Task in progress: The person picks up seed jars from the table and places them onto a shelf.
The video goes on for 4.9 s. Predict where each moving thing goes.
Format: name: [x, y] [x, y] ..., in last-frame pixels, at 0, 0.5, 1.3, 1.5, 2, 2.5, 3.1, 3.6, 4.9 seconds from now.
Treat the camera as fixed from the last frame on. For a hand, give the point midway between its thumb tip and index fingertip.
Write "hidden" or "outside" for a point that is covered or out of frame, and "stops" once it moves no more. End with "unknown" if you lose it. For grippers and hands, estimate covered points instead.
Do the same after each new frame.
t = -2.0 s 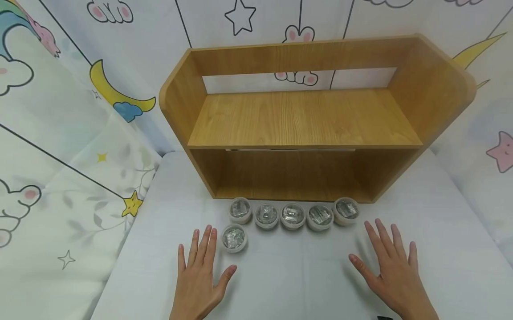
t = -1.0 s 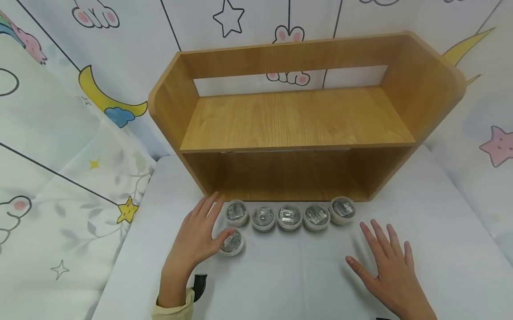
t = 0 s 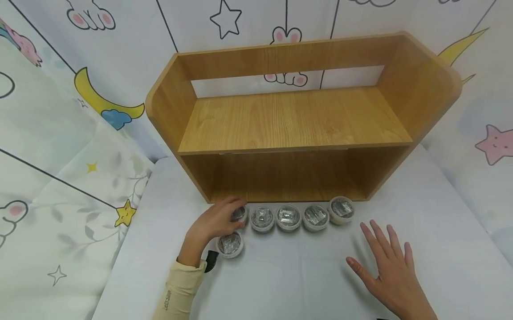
clear seed jar with yellow label: [236, 214] [235, 212] [218, 178] [213, 160] [208, 121] [221, 114] [220, 115] [218, 114] [216, 115]
left hand: [247, 215] [245, 213] [233, 182] [229, 165] [225, 119] [233, 107] [231, 106] [226, 105] [217, 223]

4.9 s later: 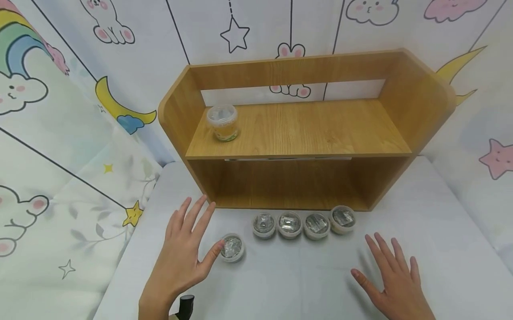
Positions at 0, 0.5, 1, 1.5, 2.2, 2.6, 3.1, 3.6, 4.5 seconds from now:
clear seed jar with yellow and green label: [342, 219] [342, 219] [342, 219] [342, 219] [342, 219] [342, 219] [343, 218] [343, 207] [314, 113]
left hand: [219, 224] [222, 239] [220, 247] [223, 248] [223, 250] stops

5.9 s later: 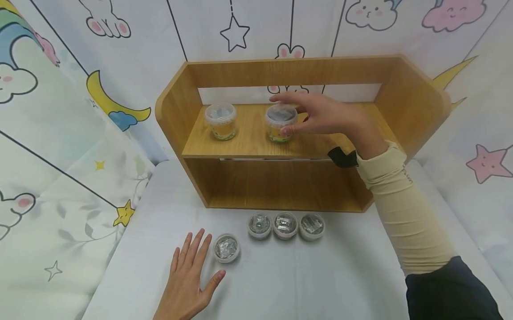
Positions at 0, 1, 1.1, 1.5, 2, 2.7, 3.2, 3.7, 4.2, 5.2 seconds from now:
clear seed jar with red and black label: [226, 248] [226, 248] [226, 248] [226, 248] [226, 248] [226, 248] [226, 248] [226, 248] [229, 248] [267, 223]
right hand: [277, 116] [311, 127] [318, 135] [337, 170] [342, 208] [335, 240] [339, 247] [337, 251] [339, 253] [350, 257]

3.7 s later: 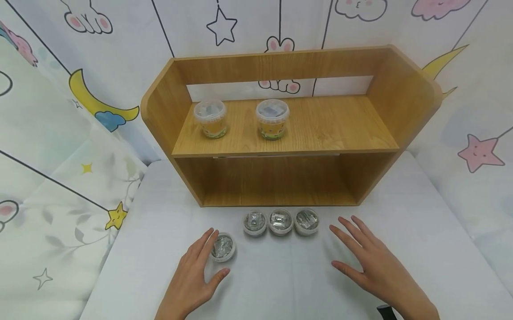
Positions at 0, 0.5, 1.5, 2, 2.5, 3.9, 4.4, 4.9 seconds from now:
clear seed jar with red and black label: [223, 247] [224, 248] [260, 221] [311, 168] [340, 122] [356, 116] stops
left hand: [224, 252] [228, 250] [268, 226] [325, 175] [356, 122] [373, 109] [367, 112] [316, 158]
right hand: [333, 247] [335, 248] [346, 252] [353, 252] [355, 252] [358, 251] [359, 250] [357, 245]

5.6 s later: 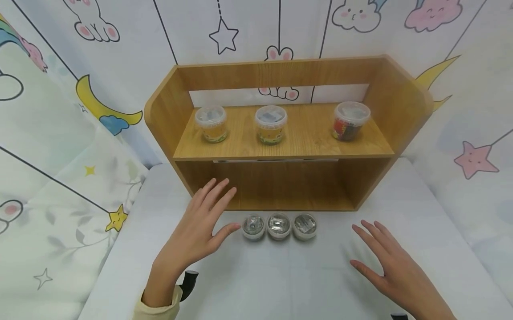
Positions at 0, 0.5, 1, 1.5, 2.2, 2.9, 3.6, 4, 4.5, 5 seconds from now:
clear seed jar with pale label: [305, 227] [305, 227] [305, 227] [305, 227] [305, 227] [305, 223] [265, 182] [246, 178] [233, 183] [225, 188]
left hand: [238, 209] [216, 237] [216, 248] [219, 251] [221, 255] stops
right hand: [352, 246] [352, 245] [351, 244] [336, 232] [306, 228] [302, 224] [262, 185] [242, 181] [230, 184] [222, 189]

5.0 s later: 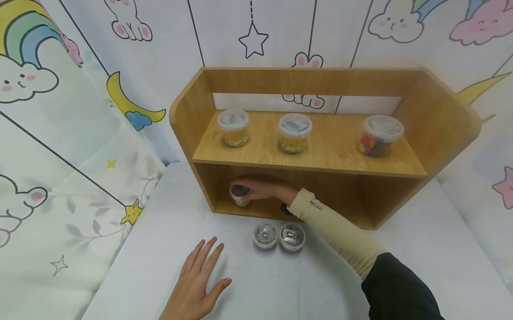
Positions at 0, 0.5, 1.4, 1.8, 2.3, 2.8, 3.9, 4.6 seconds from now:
left hand: [228, 263] [228, 263] [233, 262] [235, 262] [235, 261] [236, 261] [266, 239] [272, 242]
right hand: [237, 194] [237, 194] [282, 197] [312, 213] [338, 236] [340, 256] [344, 263] [349, 265]

